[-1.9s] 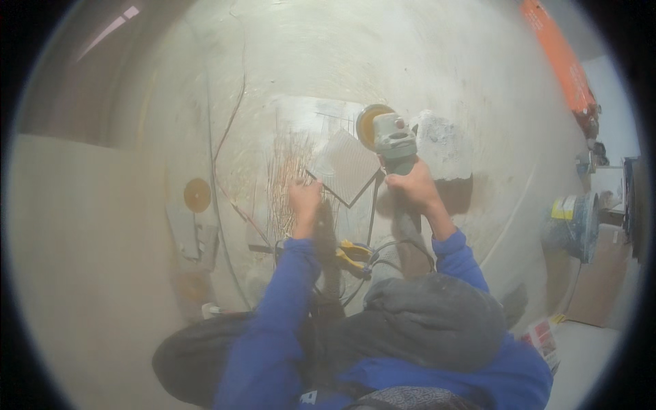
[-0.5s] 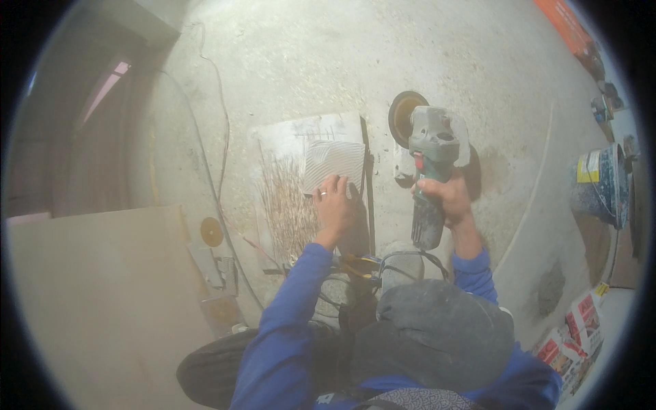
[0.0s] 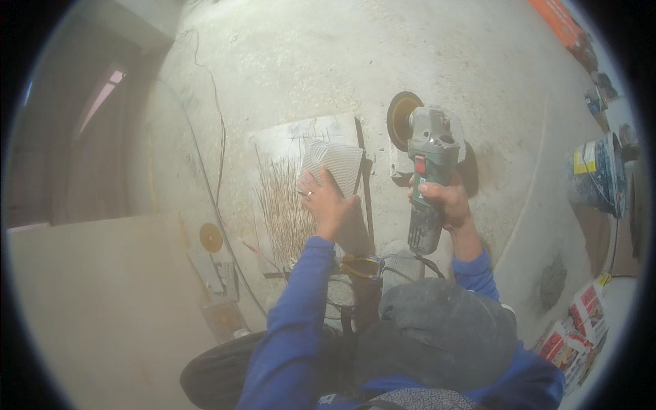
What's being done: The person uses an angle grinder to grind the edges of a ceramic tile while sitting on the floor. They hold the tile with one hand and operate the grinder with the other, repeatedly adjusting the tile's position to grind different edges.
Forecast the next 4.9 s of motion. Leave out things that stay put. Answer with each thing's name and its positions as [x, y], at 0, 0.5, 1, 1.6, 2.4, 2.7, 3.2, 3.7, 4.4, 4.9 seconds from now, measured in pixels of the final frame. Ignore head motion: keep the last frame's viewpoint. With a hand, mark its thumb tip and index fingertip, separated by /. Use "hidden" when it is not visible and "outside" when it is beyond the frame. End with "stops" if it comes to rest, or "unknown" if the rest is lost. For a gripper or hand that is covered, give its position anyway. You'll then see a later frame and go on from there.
green angle grinder: [432, 161] [434, 161] [432, 166] [432, 167] [430, 169] [428, 167] [413, 163] [389, 160] [503, 171] [484, 163]
small square ceramic tile with ribbed back: [332, 170] [332, 171] [324, 173] [296, 144] [306, 150] [308, 158] [319, 171] [322, 171] [394, 199] [387, 193]
left hand: [353, 199]/[319, 166] [331, 201]/[315, 161] [324, 206]/[309, 155] [280, 154]/[283, 141] [277, 161]/[293, 146] [292, 184]/[275, 153] [307, 196]/[287, 183] [313, 195]/[299, 188] [380, 236]/[380, 236] [372, 232]/[372, 227]
right hand: [423, 188]/[417, 162] [425, 188]/[419, 163] [424, 192]/[420, 167] [428, 191]/[421, 168] [426, 195]/[414, 172] [422, 195]/[415, 172] [409, 196]/[400, 170] [387, 192]/[384, 165] [495, 188]/[491, 166] [477, 185]/[471, 162]

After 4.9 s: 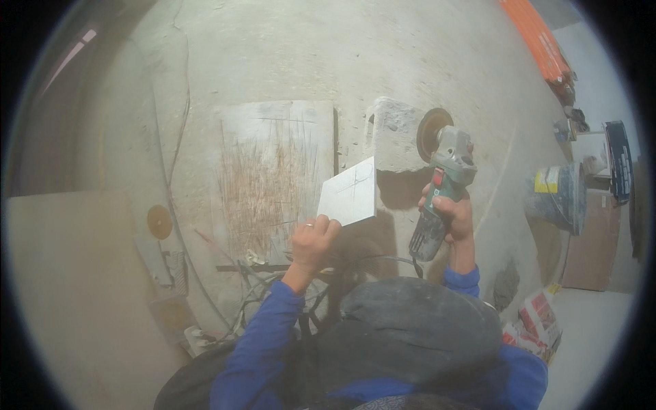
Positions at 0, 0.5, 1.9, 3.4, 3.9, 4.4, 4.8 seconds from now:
green angle grinder: [447, 178] [424, 168] [326, 159] [324, 160] [325, 159] [330, 151] [326, 152]
small square ceramic tile with ribbed back: [347, 195] [288, 172] [290, 180] stops
left hand: [330, 231]/[330, 227] [284, 205]/[272, 196] [273, 186]/[270, 194] stops
right hand: [437, 199]/[434, 175] [412, 198]/[408, 167] [334, 182]/[336, 169] [333, 184]/[333, 174] [336, 185]/[333, 172] [341, 177]/[341, 155] [337, 179]/[342, 149]

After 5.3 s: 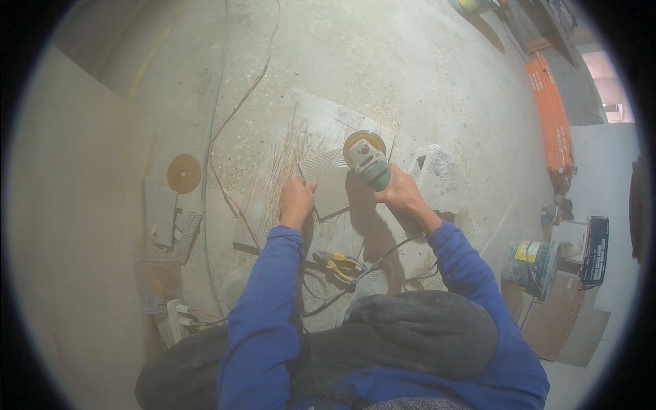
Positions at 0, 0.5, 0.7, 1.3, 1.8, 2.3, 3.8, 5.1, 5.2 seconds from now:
left hand: [314, 183]/[304, 189] [314, 183]/[304, 189] [314, 182]/[303, 189] [318, 181]/[302, 184] [320, 177]/[304, 175] stops

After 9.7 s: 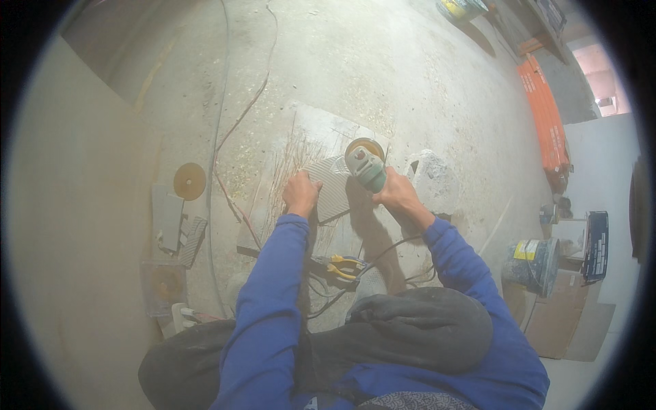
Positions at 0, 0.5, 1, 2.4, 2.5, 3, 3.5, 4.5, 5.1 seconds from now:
green angle grinder: [370, 172] [370, 173] [374, 171] [372, 171] [378, 168] [389, 178] [386, 181] [382, 175] [381, 174]
left hand: [319, 183]/[307, 181] [320, 184]/[306, 181] [320, 183]/[306, 181] [321, 184]/[305, 176] [326, 188]/[304, 172] [325, 205]/[317, 165] [329, 195]/[318, 157] unknown
right hand: [375, 198]/[387, 178] [374, 197]/[386, 177] [378, 196]/[389, 174] [380, 195]/[388, 172] [382, 194]/[391, 172] [391, 205]/[401, 181] [391, 205]/[400, 184] [388, 199]/[397, 176] [388, 200]/[397, 175]

